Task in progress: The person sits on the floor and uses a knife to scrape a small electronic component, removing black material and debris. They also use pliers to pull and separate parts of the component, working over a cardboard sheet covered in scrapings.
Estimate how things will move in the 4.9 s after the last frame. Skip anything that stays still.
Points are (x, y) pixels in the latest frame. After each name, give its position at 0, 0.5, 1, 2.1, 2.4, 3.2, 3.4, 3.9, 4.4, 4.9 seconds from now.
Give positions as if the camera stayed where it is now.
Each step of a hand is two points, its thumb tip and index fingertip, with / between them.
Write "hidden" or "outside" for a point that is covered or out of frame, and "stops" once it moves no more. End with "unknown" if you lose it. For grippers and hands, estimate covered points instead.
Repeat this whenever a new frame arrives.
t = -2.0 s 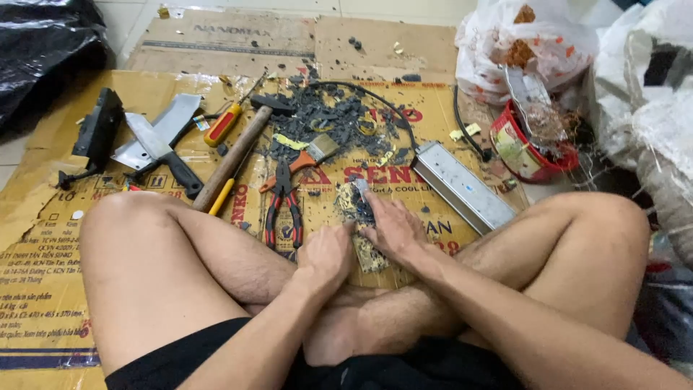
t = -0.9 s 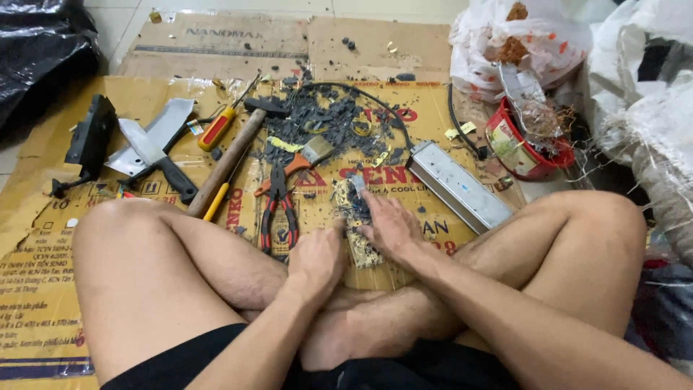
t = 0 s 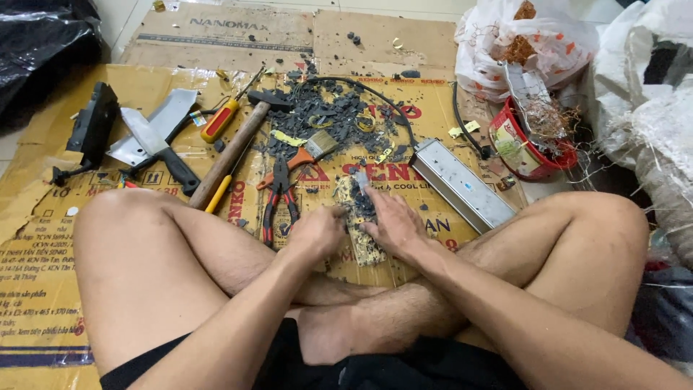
circuit board with black coating: (360, 219) (358, 230) (361, 229) (368, 228) stops
red and black pliers: (280, 197) (280, 197) (280, 197) (294, 197) (319, 204) (321, 197) (327, 201) (326, 202) (334, 202) (326, 202)
left hand: (337, 226)/(343, 212) (338, 233)/(346, 219) (340, 238)/(349, 227) (296, 213)/(286, 203) (318, 223)/(297, 212) (301, 200)/(303, 184) (305, 211)/(323, 177) (301, 221)/(322, 179) (305, 217)/(322, 187) (313, 215)/(317, 184)
right hand: (362, 228)/(366, 185) (365, 221)/(363, 198) (357, 215)/(366, 196) (367, 218)/(377, 204) (370, 219)/(378, 205) (371, 213)/(379, 204) (371, 214)/(378, 205) (370, 218)/(373, 206) stops

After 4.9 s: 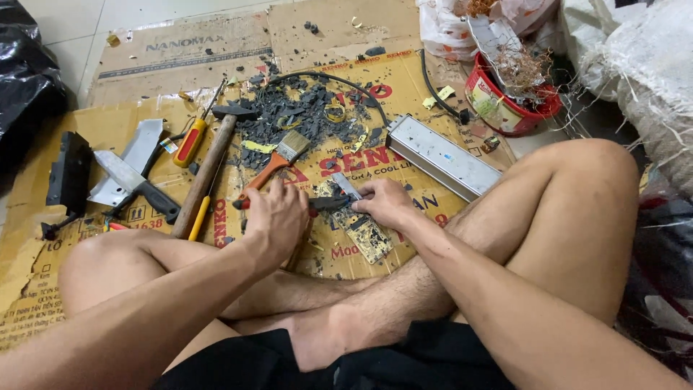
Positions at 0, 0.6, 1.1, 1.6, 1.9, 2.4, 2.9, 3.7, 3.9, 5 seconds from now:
red and black pliers: (304, 205) (307, 202) (305, 205) (309, 217) (331, 214) (320, 236) (335, 248) (301, 216) (301, 213) (315, 232)
left hand: (295, 219)/(293, 188) (293, 217)/(302, 180) (295, 220)/(288, 196) (311, 234)/(291, 215) (335, 233)/(319, 235) (348, 228)/(337, 235) (352, 234)/(352, 249) (305, 229)/(291, 211) (304, 225)/(285, 213) (332, 233)/(328, 245)

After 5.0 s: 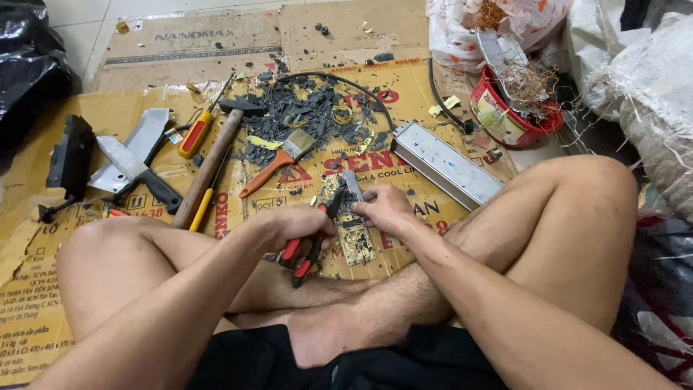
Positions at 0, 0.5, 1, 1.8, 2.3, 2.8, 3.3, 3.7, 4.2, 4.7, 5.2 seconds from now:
circuit board with black coating: (350, 219) (349, 220) (349, 220) (349, 220) (348, 219) (352, 230) (357, 228) (355, 233) (356, 233) (354, 212) (361, 211)
red and black pliers: (317, 230) (323, 197) (254, 214) (264, 214) (231, 201) (244, 209) stops
small amber-handled screwdriver: (312, 232) (312, 232) (312, 232) (312, 232) (312, 232) (294, 219) (300, 228) (300, 232) (303, 232) (306, 232) (318, 236)
left hand: (333, 232)/(329, 244) (315, 202)/(309, 195) (258, 202)/(267, 206) (269, 202)/(283, 212) (293, 215)/(274, 203) (304, 217)/(299, 225) (316, 223)/(319, 215) (312, 232)/(318, 226) (316, 232)/(318, 225) (322, 237)/(320, 228) (323, 241)/(321, 230)
right hand: (354, 209)/(361, 207) (390, 179)/(369, 183) (405, 167)/(395, 164) (492, 115)/(487, 116) (346, 206)/(358, 194) (354, 216)/(360, 191) (355, 203)/(352, 193) (341, 222)/(346, 187) (345, 222)/(343, 191) (347, 223)/(351, 183) (348, 230)/(352, 180)

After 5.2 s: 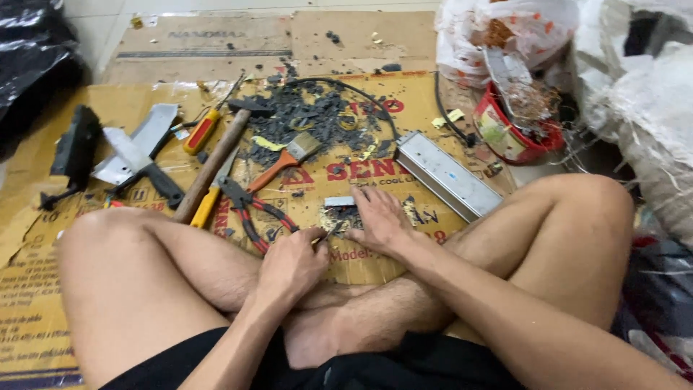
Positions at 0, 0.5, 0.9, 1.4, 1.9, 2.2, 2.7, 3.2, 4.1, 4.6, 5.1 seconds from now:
small amber-handled screwdriver: (324, 237) (328, 235) (329, 237) (328, 234) (326, 233) (326, 231) hidden hidden (339, 227) (338, 229) (309, 217)
left hand: (324, 244)/(323, 233) (327, 244)/(330, 233) (329, 243)/(331, 231) (327, 240)/(319, 245) (312, 252)/(323, 232) (314, 246)/(323, 225) (326, 235)/(332, 235) (329, 237)/(330, 238) (338, 226)/(339, 217) (331, 237)/(335, 226) (312, 219)/(311, 214)
right hand: (348, 235)/(355, 186) (348, 237)/(350, 191) (350, 235)/(351, 191) (352, 232)/(352, 191) (351, 231)/(353, 191) (353, 232)/(352, 192) (351, 231)/(354, 191) (351, 229)/(353, 190) (352, 230)/(354, 189) (353, 228)/(355, 187) (365, 201)/(369, 197)

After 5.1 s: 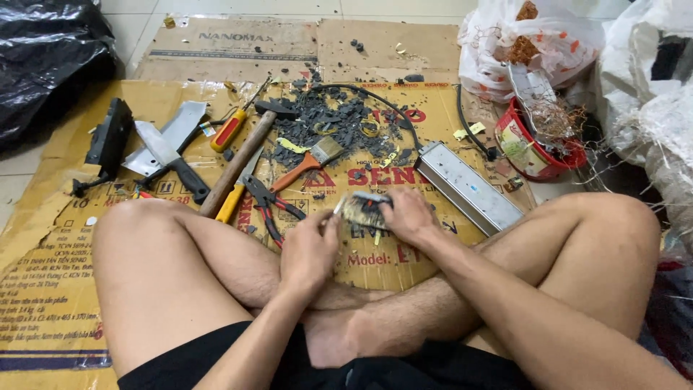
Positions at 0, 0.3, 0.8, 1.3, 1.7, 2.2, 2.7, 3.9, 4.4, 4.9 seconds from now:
circuit board with black coating: (377, 211) (394, 163) (396, 167) (393, 229) (385, 229) (385, 228) (381, 224) (378, 224) (371, 232) (367, 230)
small amber-handled screwdriver: (331, 217) (327, 213) (335, 220) (335, 215) (342, 225) (348, 205) (347, 210) hidden hidden hidden
left hand: (334, 219)/(332, 214) (329, 214)/(325, 210) (339, 225)/(333, 219) (337, 221)/(332, 213) (343, 225)/(343, 220) (338, 201)/(338, 206) (336, 209)/(345, 210) (350, 196)/(342, 199) (335, 211)/(334, 216) (346, 227)/(348, 231)
right hand: (384, 205)/(387, 201) (401, 172)/(402, 156) (415, 178)/(409, 169) (390, 218)/(393, 206) (373, 216)/(380, 202) (374, 214)/(378, 202) (364, 223)/(369, 198) (363, 227)/(371, 197) (358, 245)/(358, 210) (365, 240)/(357, 207)

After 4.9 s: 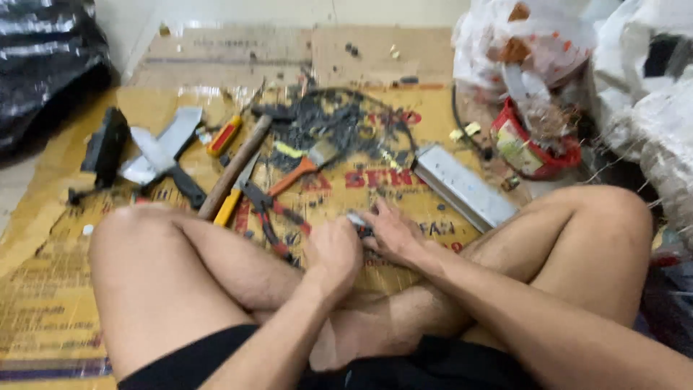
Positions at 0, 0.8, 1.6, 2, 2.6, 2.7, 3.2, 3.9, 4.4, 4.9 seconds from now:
circuit board with black coating: (368, 234) (368, 238) (370, 234) (370, 237) (379, 240) (378, 240) (385, 248) stops
small amber-handled screwdriver: hidden hidden (343, 238) (345, 237) (351, 245) (349, 245) (321, 220) (320, 215) stops
left hand: (347, 231)/(349, 235) (350, 216)/(339, 216) (356, 253)/(351, 246) (339, 238)/(342, 233) (346, 247)/(354, 240) (345, 247)/(352, 240) (320, 221)/(324, 221) stops
right hand: (366, 244)/(358, 211) (362, 249)/(362, 215) (368, 244)/(358, 209) (362, 246)/(364, 217) (369, 229)/(364, 213) (370, 233)/(359, 214) (356, 224)/(357, 217) (396, 166)/(398, 171) (541, 146)/(556, 155) (512, 164)/(539, 168)

